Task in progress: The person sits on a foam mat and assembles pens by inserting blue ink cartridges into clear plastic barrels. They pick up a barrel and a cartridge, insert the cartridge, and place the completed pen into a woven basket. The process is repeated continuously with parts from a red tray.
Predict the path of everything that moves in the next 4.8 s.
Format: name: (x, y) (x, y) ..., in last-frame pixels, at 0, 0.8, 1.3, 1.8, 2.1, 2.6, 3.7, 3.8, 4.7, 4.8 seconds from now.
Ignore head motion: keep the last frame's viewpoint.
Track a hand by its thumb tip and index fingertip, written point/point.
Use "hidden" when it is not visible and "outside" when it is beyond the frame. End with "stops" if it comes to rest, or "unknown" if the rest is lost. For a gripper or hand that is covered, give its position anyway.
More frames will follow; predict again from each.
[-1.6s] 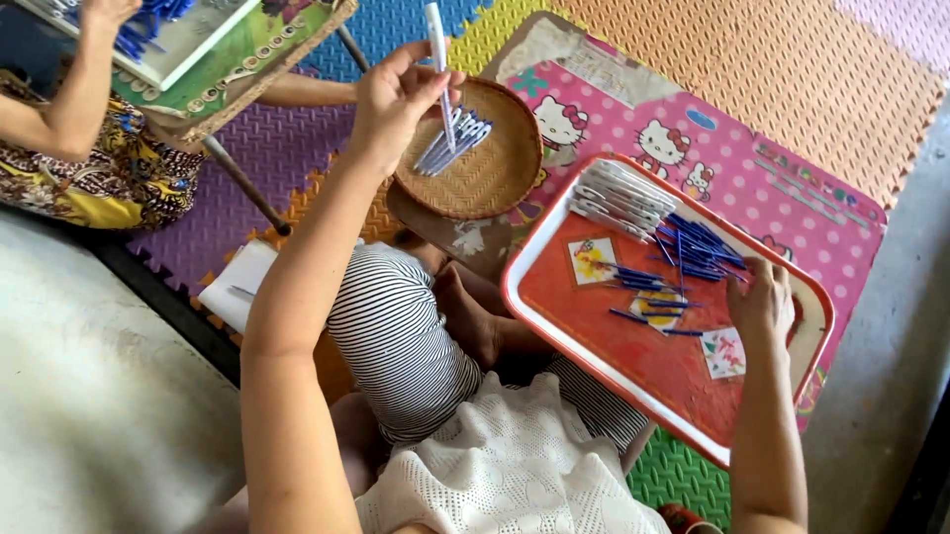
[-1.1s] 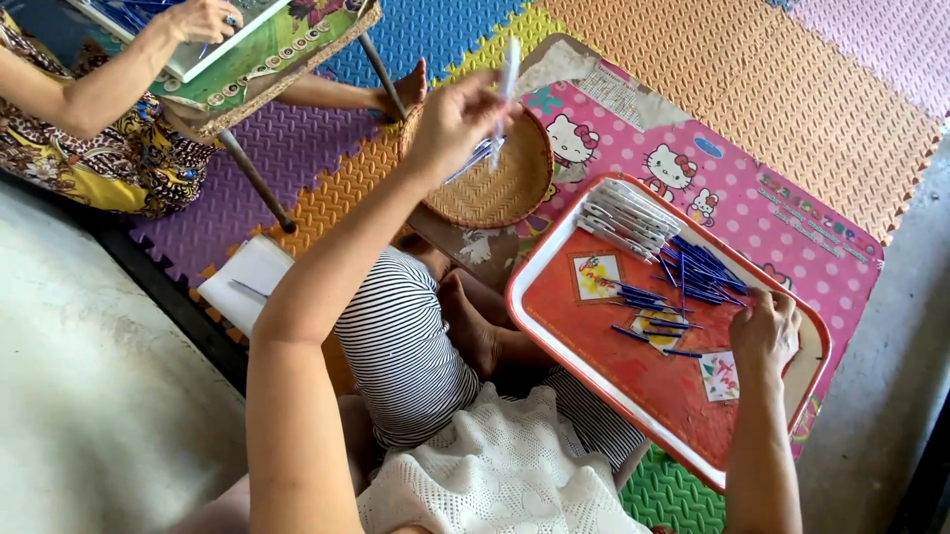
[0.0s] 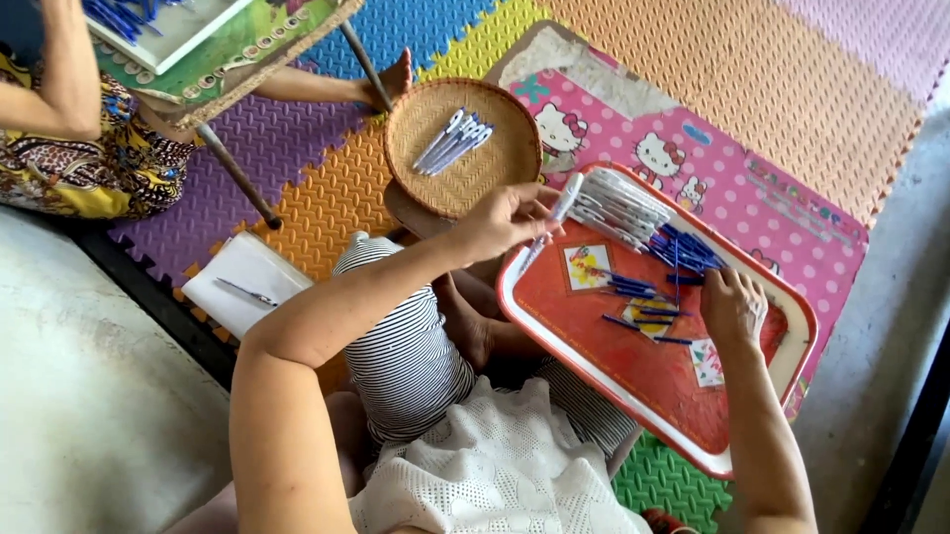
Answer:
clear pen barrel with white clip: (552, 221) (538, 222) (533, 223) (555, 229) (552, 227) (557, 247) (551, 219) (552, 222) (561, 253) (567, 250)
blue ink cartridge: hidden hidden hidden (684, 249) (607, 235) (630, 203) hidden hidden hidden hidden
left hand: (556, 232)/(568, 208) (570, 222)/(579, 200) (565, 222)/(576, 200) (570, 236)/(592, 211) (560, 237)/(582, 219) (553, 257)/(582, 241) (563, 230)/(585, 205) (565, 227)/(585, 197) (548, 265)/(555, 263) (549, 267)/(558, 264)
right hand: (709, 283)/(707, 277) (707, 302)/(700, 294) (699, 281)/(696, 279) (689, 260)/(694, 248) (616, 243)/(618, 229) (657, 194)/(644, 189) (584, 198)/(588, 158) (561, 210)/(591, 142) (618, 226)/(566, 222) (609, 234)/(570, 221)

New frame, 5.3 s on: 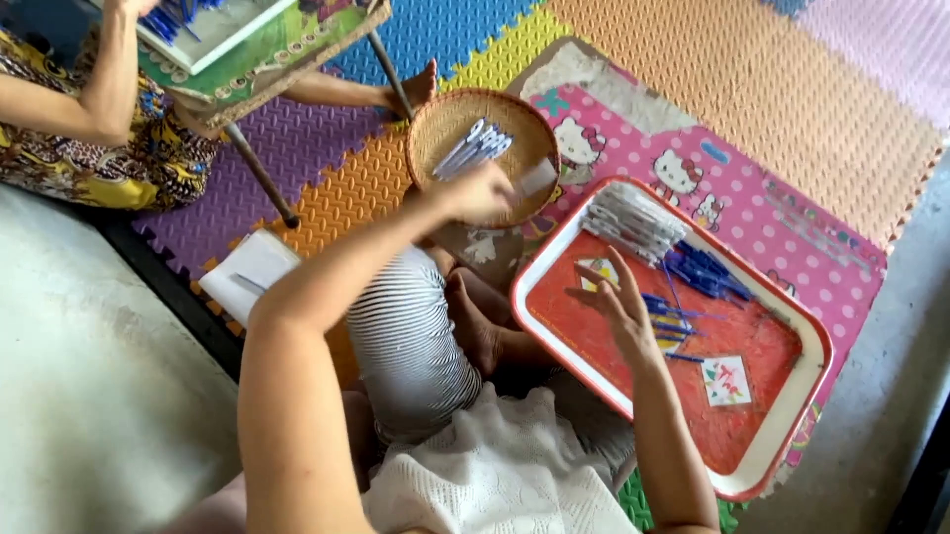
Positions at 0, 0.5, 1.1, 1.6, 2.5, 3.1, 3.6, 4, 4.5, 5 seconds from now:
clear pen barrel with white clip: (517, 188) (464, 143) (467, 141) (461, 140) (451, 139) stops
thin blue pen refill: hidden (706, 317) (706, 317) (706, 317) (706, 317) (706, 317) (706, 317) (706, 317) (753, 315) (796, 314)
thin blue pen refill: (674, 289) (674, 289) (674, 289) (674, 289) (674, 289) (674, 289) (674, 289) (674, 289) (675, 279) (717, 333)
left hand: (506, 214)/(516, 209) (461, 142)/(469, 137) (455, 154)/(457, 150) (566, 112)/(600, 76) (599, 90)/(699, 9) (592, 334)/(640, 322) (622, 380)/(670, 367) (617, 369)/(666, 366) (618, 379)/(661, 376) (617, 378)/(665, 364)
right hand: (603, 285)/(612, 247) (653, 358)/(654, 325) (652, 368)/(648, 350) (659, 371)/(654, 355) (723, 389)/(721, 369) (695, 396)/(692, 377) (750, 420)/(751, 405) (749, 361)/(749, 345) (679, 303)/(682, 277) (788, 331)/(786, 317)

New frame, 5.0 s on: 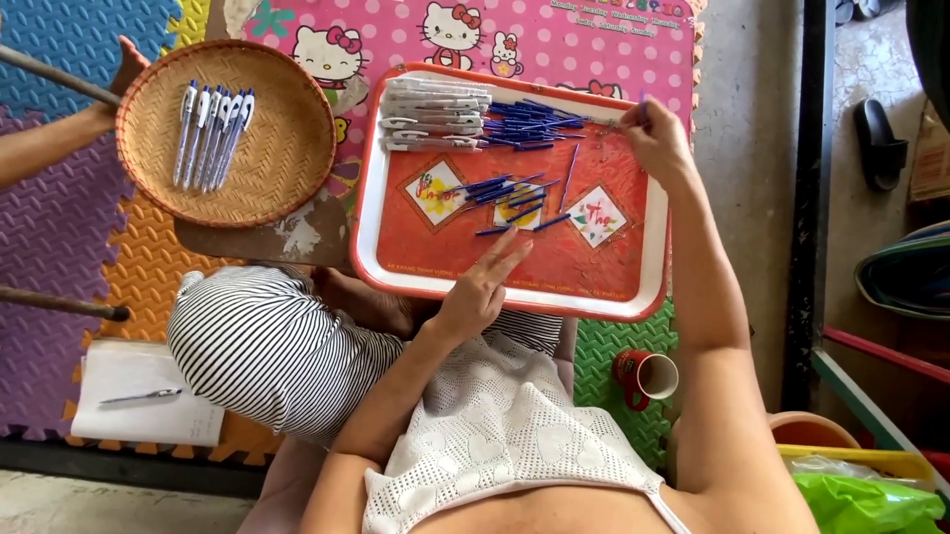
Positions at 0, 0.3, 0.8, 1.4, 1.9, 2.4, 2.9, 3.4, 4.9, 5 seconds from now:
clear pen barrel with white clip: (432, 144) (432, 144) (432, 144) (432, 144) (432, 144) (432, 144) (432, 144) (441, 145) (491, 281) (491, 277)
thin blue pen refill: (623, 119) (618, 132) (525, 260) (545, 276) (538, 282) (529, 286) (564, 260) (565, 261) hidden hidden
left hand: (501, 281)/(528, 246) (512, 283)/(533, 256) (495, 270)/(501, 253) (501, 290)/(502, 279) (501, 291)/(500, 281) (511, 292)/(504, 274) (520, 232)/(517, 200) (443, 144)/(453, 141) (486, 291)/(492, 273) (483, 287)/(490, 271)
right hand: (628, 137)/(620, 124) (597, 152)/(614, 148) (504, 266)/(504, 260) (568, 262)/(554, 260) (538, 276)/(530, 273) (560, 276)/(545, 273) (590, 262)/(577, 253) (595, 265)/(582, 253) (509, 261)/(499, 238) (511, 263)/(503, 239)

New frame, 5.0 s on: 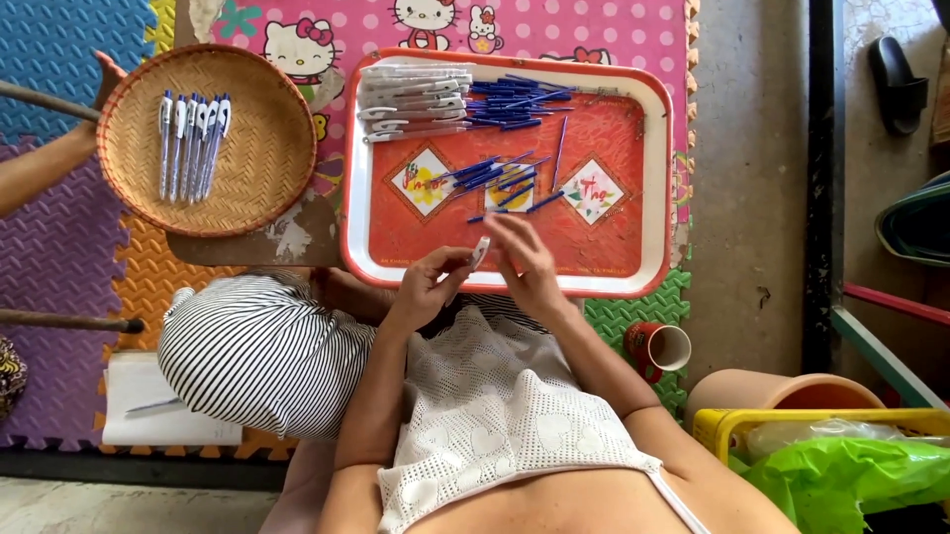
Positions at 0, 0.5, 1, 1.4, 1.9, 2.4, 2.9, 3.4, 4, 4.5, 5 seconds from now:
clear pen barrel with white clip: (475, 260) (462, 265) (459, 263) (446, 257) (447, 270) (453, 270) (458, 272) (463, 291) (457, 253) (448, 266) (451, 257)
blue ink cartridge: (545, 202) (539, 212) (543, 207) (486, 250) (495, 216) (485, 220) (481, 229) (503, 255) (477, 206) hidden hidden
left hand: (472, 270)/(477, 253) (462, 266)/(469, 251) (459, 264)/(466, 248) (449, 259)/(451, 241) (448, 264)/(464, 248) (452, 268)/(469, 253) (470, 283)/(478, 255) (476, 296)/(483, 266) (471, 267)/(475, 234) stops
right hand: (499, 243)/(487, 219) (546, 212)/(545, 209) (544, 222)/(546, 199) (492, 255)/(486, 242) (504, 209)/(495, 201) (489, 210)/(481, 204) (470, 234)/(463, 233) (487, 266)/(478, 261) (486, 191)/(461, 184) (466, 202)/(446, 206) (462, 202)/(453, 200)

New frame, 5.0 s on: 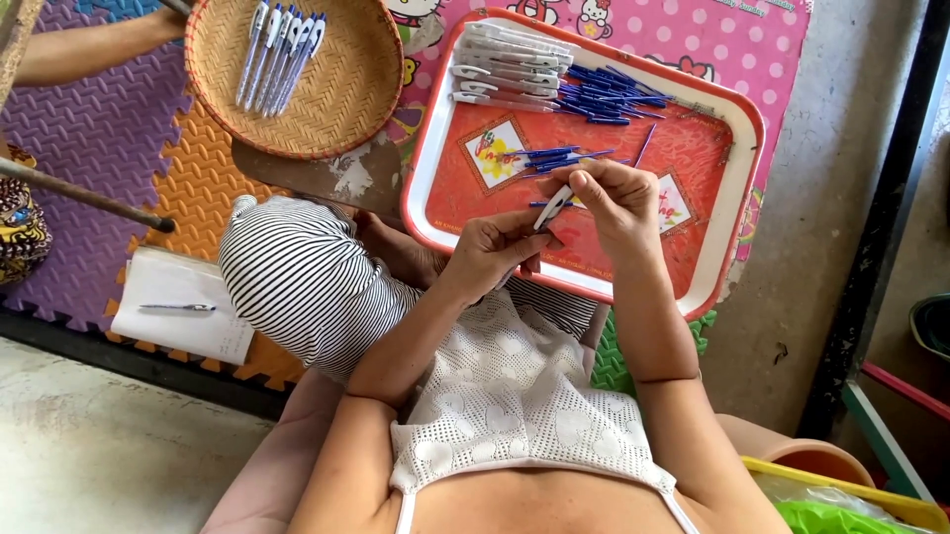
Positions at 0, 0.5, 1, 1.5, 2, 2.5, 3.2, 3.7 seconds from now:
clear pen barrel with white clip: (539, 225) (539, 225) (553, 226) (553, 235) (549, 245) (559, 231) (332, 78) (313, 66)
left hand: (545, 241)/(553, 213) (547, 241)/(557, 211) (535, 249)/(541, 227) (539, 253)/(541, 240) (535, 259)/(538, 248) (543, 253)/(545, 242) (338, 88)/(326, 76) (318, 67)/(305, 49)
right hand: (563, 175)/(552, 171) (577, 193)/(561, 182) (534, 228)/(550, 183) (544, 230)/(539, 214) (604, 224)/(557, 236) (549, 230)/(556, 206) (558, 233)/(560, 192) (549, 238)/(535, 213)

